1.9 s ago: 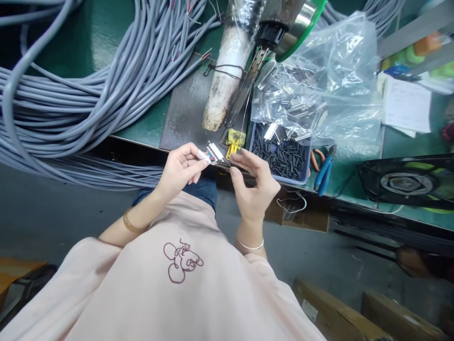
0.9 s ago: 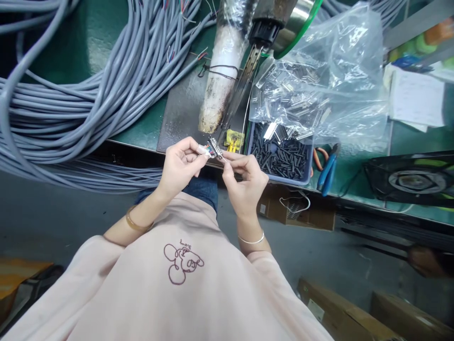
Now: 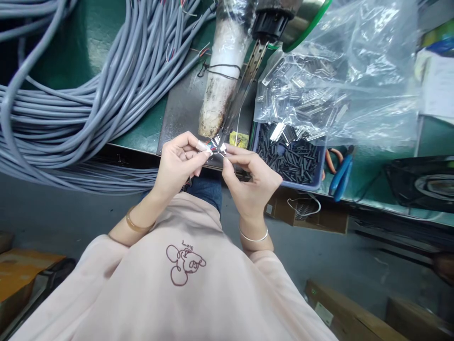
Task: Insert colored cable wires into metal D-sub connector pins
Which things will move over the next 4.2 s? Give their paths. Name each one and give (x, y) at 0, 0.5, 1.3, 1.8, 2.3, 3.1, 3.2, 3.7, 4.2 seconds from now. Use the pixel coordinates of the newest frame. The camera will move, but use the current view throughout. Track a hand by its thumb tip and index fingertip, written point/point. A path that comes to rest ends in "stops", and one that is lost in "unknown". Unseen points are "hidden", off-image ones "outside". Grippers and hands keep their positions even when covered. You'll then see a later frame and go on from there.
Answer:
grey cable with metal D-sub connector: (216, 145) (217, 145) (216, 146) (215, 151) (212, 154) (216, 149) (216, 150) (219, 170) (203, 200)
left hand: (215, 154)/(201, 155) (216, 152)/(201, 152) (214, 155)/(201, 155) (214, 164)/(201, 163) (208, 164)/(198, 163) (214, 156)/(202, 154) (213, 158)/(203, 155) (212, 181)/(207, 179) (196, 202)/(197, 207)
right hand: (225, 159)/(223, 164) (222, 155)/(218, 160) (219, 154)/(219, 163) (221, 162)/(219, 172) (262, 177)/(272, 167) (223, 157)/(222, 166) (223, 159)/(221, 167) (261, 164)/(259, 162) unknown

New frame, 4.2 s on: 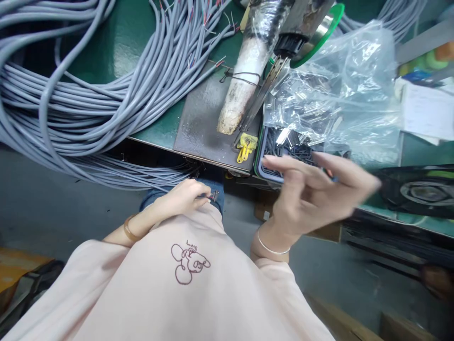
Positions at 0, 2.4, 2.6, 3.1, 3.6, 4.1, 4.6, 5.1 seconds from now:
grey cable with colored wire ends: hidden hidden (204, 177) (215, 167) (230, 168) (234, 171) (233, 179) (234, 177)
metal D-sub connector: hidden (336, 159) (328, 156) (314, 160) (255, 157) (242, 157) (240, 163) (248, 161)

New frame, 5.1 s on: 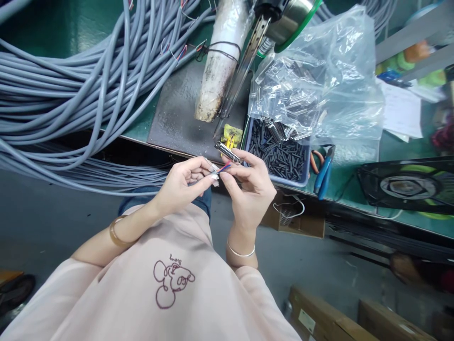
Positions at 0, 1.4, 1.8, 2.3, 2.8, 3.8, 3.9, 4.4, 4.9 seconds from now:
grey cable with colored wire ends: (214, 173) (195, 149) (197, 140) (197, 138) (198, 138) stops
metal D-sub connector: (229, 154) (215, 151) (217, 143) (217, 141) (217, 142) (218, 141) (218, 141) (216, 141) (215, 142)
left hand: (222, 180)/(215, 177) (207, 156)/(197, 155) (207, 149)/(195, 148) (212, 144)/(195, 146) (210, 147)/(196, 146) (215, 146)/(201, 148) (214, 147)/(200, 147) (211, 148)/(199, 147) (209, 151)/(197, 149)
right hand: (220, 170)/(221, 174) (217, 164)/(218, 171) (218, 160)/(219, 167) (219, 158)/(219, 165) (219, 158)/(220, 166) (217, 154)/(216, 159) stops

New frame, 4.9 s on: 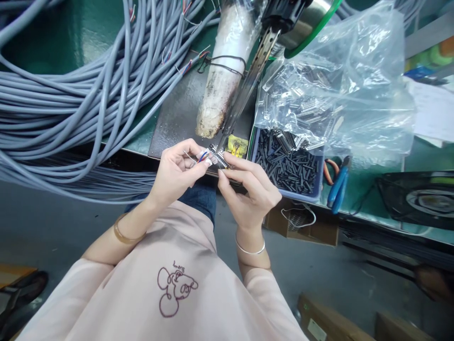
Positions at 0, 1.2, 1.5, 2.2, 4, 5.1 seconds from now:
grey cable with colored wire ends: (201, 157) (204, 157) (202, 157) (203, 157) (200, 181) (199, 188)
metal D-sub connector: (219, 157) (221, 156) (218, 158) (219, 158) (215, 178) (212, 184)
left hand: (212, 167)/(200, 165) (214, 165)/(201, 163) (214, 167)/(200, 166) (217, 165)/(200, 165) (209, 190)/(210, 173) (206, 200)/(209, 183)
right hand: (220, 170)/(218, 175) (221, 167)/(219, 172) (220, 170)/(217, 175) (221, 169)/(222, 178) (235, 197)/(233, 193) (208, 190)/(207, 198)

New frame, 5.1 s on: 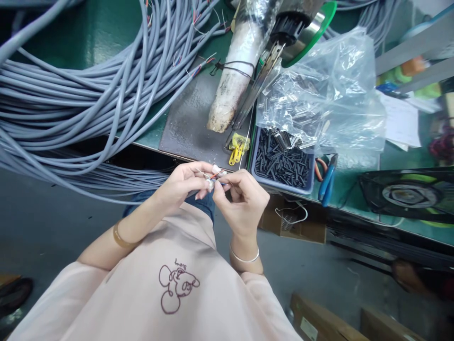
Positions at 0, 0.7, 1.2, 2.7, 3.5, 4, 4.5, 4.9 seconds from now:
grey cable with colored wire ends: (209, 178) (208, 171) (209, 163) (214, 154) (213, 154) (206, 162) (187, 157) (190, 157)
metal D-sub connector: (221, 174) (217, 165) (221, 159) (227, 150) (227, 151) (224, 159) (202, 163) (201, 157)
left hand: (216, 188)/(218, 174) (222, 178)/(208, 173) (222, 167)/(206, 168) (220, 156)/(216, 158) (220, 157)/(215, 158) (210, 165)/(212, 158) (203, 155)/(189, 151) (207, 154)/(214, 141)
right hand: (217, 181)/(216, 187) (236, 178)/(238, 181) (227, 170)/(226, 174) (231, 161)/(233, 168) (229, 161)/(230, 169) (236, 166)/(240, 177) unknown

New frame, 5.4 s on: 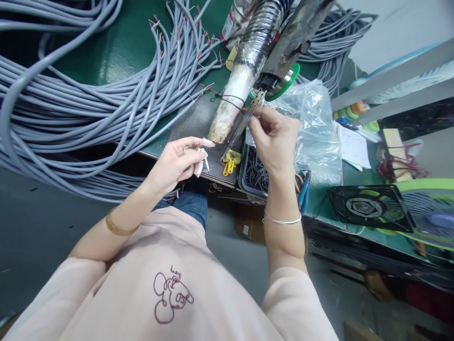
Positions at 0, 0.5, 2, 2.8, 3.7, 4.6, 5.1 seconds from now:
grey cable with colored wire ends: (196, 159) (208, 179) (213, 188) (213, 188) (216, 188) (211, 174) (214, 163)
metal D-sub connector: (205, 161) (218, 180) (223, 182) (224, 182) (221, 181) (220, 171) (221, 160)
left hand: (210, 160)/(212, 150) (212, 184)/(210, 176) (221, 192)/(225, 180) (222, 192)/(230, 179) (226, 191)/(213, 188) (218, 177)/(205, 178) (219, 166)/(211, 165)
right hand: (244, 118)/(240, 122) (268, 182)/(253, 176) (221, 186)/(222, 189) (222, 189)/(220, 189) (251, 186)/(245, 185) (235, 185)/(238, 183) (227, 174)/(226, 183)

